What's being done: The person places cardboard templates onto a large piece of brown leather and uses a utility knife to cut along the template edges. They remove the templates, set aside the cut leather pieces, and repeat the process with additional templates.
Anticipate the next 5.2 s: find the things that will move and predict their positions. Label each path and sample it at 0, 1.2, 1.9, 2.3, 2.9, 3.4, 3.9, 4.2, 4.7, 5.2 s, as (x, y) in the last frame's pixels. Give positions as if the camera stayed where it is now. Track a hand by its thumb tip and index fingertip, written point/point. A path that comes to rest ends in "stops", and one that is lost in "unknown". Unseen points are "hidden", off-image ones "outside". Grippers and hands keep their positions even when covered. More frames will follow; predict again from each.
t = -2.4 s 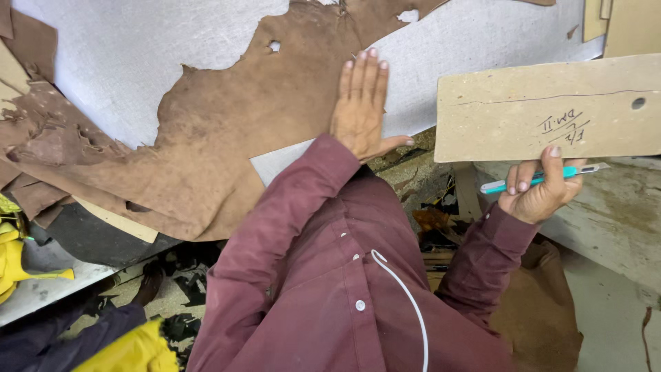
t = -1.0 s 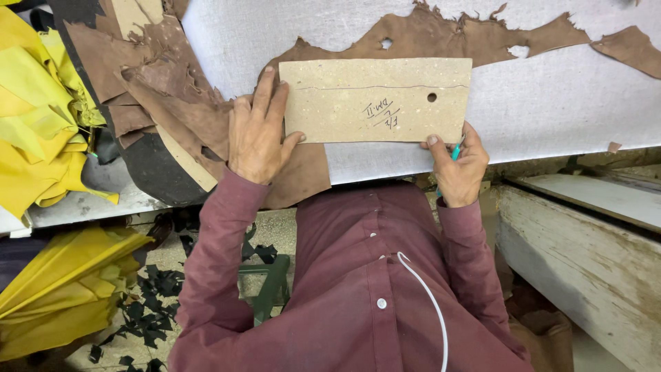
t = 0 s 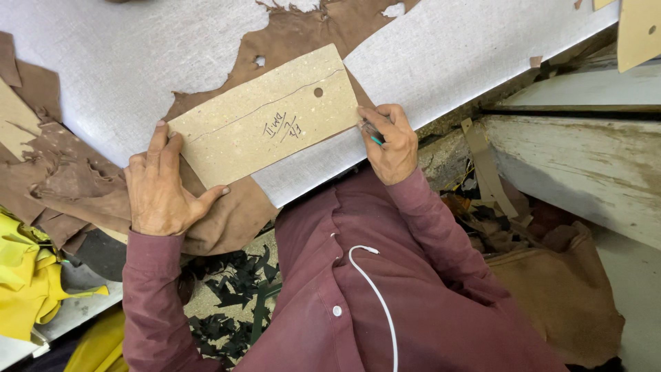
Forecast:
cardboard template with handwriting: (264, 116) (263, 124) (241, 137) (242, 130) (239, 133) (263, 116) stops
teal utility knife: (374, 136) (373, 130) (317, 151) (287, 162) (284, 169) (217, 191) (450, 97) (369, 83) (353, 76) (307, 104)
left hand: (222, 191)/(176, 139) (221, 188)/(174, 133) (212, 165)/(180, 110) (232, 186)/(212, 116) (228, 180)/(195, 113) (239, 118)/(265, 92) (210, 143)/(250, 110) (255, 142)/(289, 89) (270, 152)/(307, 81) (301, 166)/(288, 116)
right hand: (363, 127)/(361, 106) (364, 123)/(359, 105) (330, 152)/(318, 145) (302, 166)/(291, 159) (305, 169)/(290, 164) (244, 197)/(221, 183) (421, 102)/(411, 99) (366, 85)/(368, 68) (367, 102)/(362, 84) (319, 111)/(309, 99)

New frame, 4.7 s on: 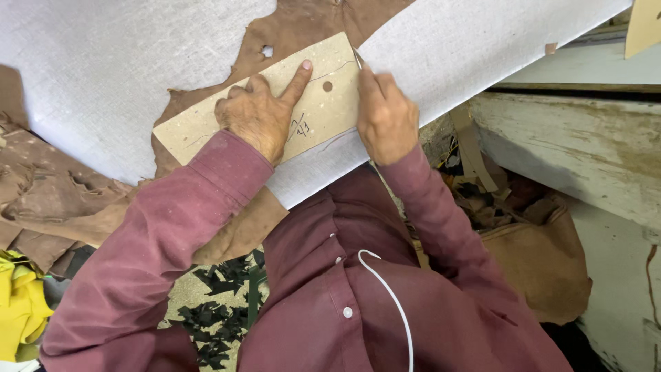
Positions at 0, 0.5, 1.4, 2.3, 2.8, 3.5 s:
teal utility knife: (359, 62) (316, 97) (405, 27) hidden hidden (256, 220)
left hand: (270, 145)/(308, 67) (302, 159)/(290, 108) (320, 202)/(288, 132) (244, 90)/(283, 62) (250, 94)/(303, 61) (258, 86)/(288, 53)
right hand: (374, 91)/(369, 71) (328, 104)/(319, 92) (370, 31)/(352, 23) (209, 174)/(204, 155) (235, 186)/(223, 165) (258, 223)/(251, 204)

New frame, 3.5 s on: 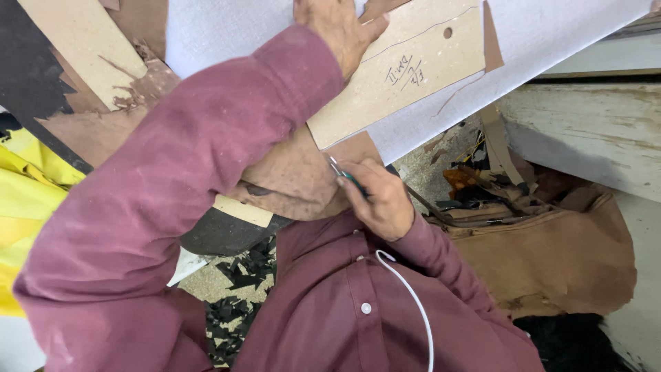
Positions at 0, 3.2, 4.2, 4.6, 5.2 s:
cardboard template with handwriting: (398, 64) (398, 64) (448, 22) hidden hidden
teal utility knife: (349, 178) (490, 23) outside outside outside
left hand: (347, 46)/(382, 12) outside (350, 132)/(321, 105) (351, 140)/(328, 118) (364, 11)/(367, 3)
right hand: (349, 182)/(346, 160) (459, 33)/outside (522, 9)/outside outside outside

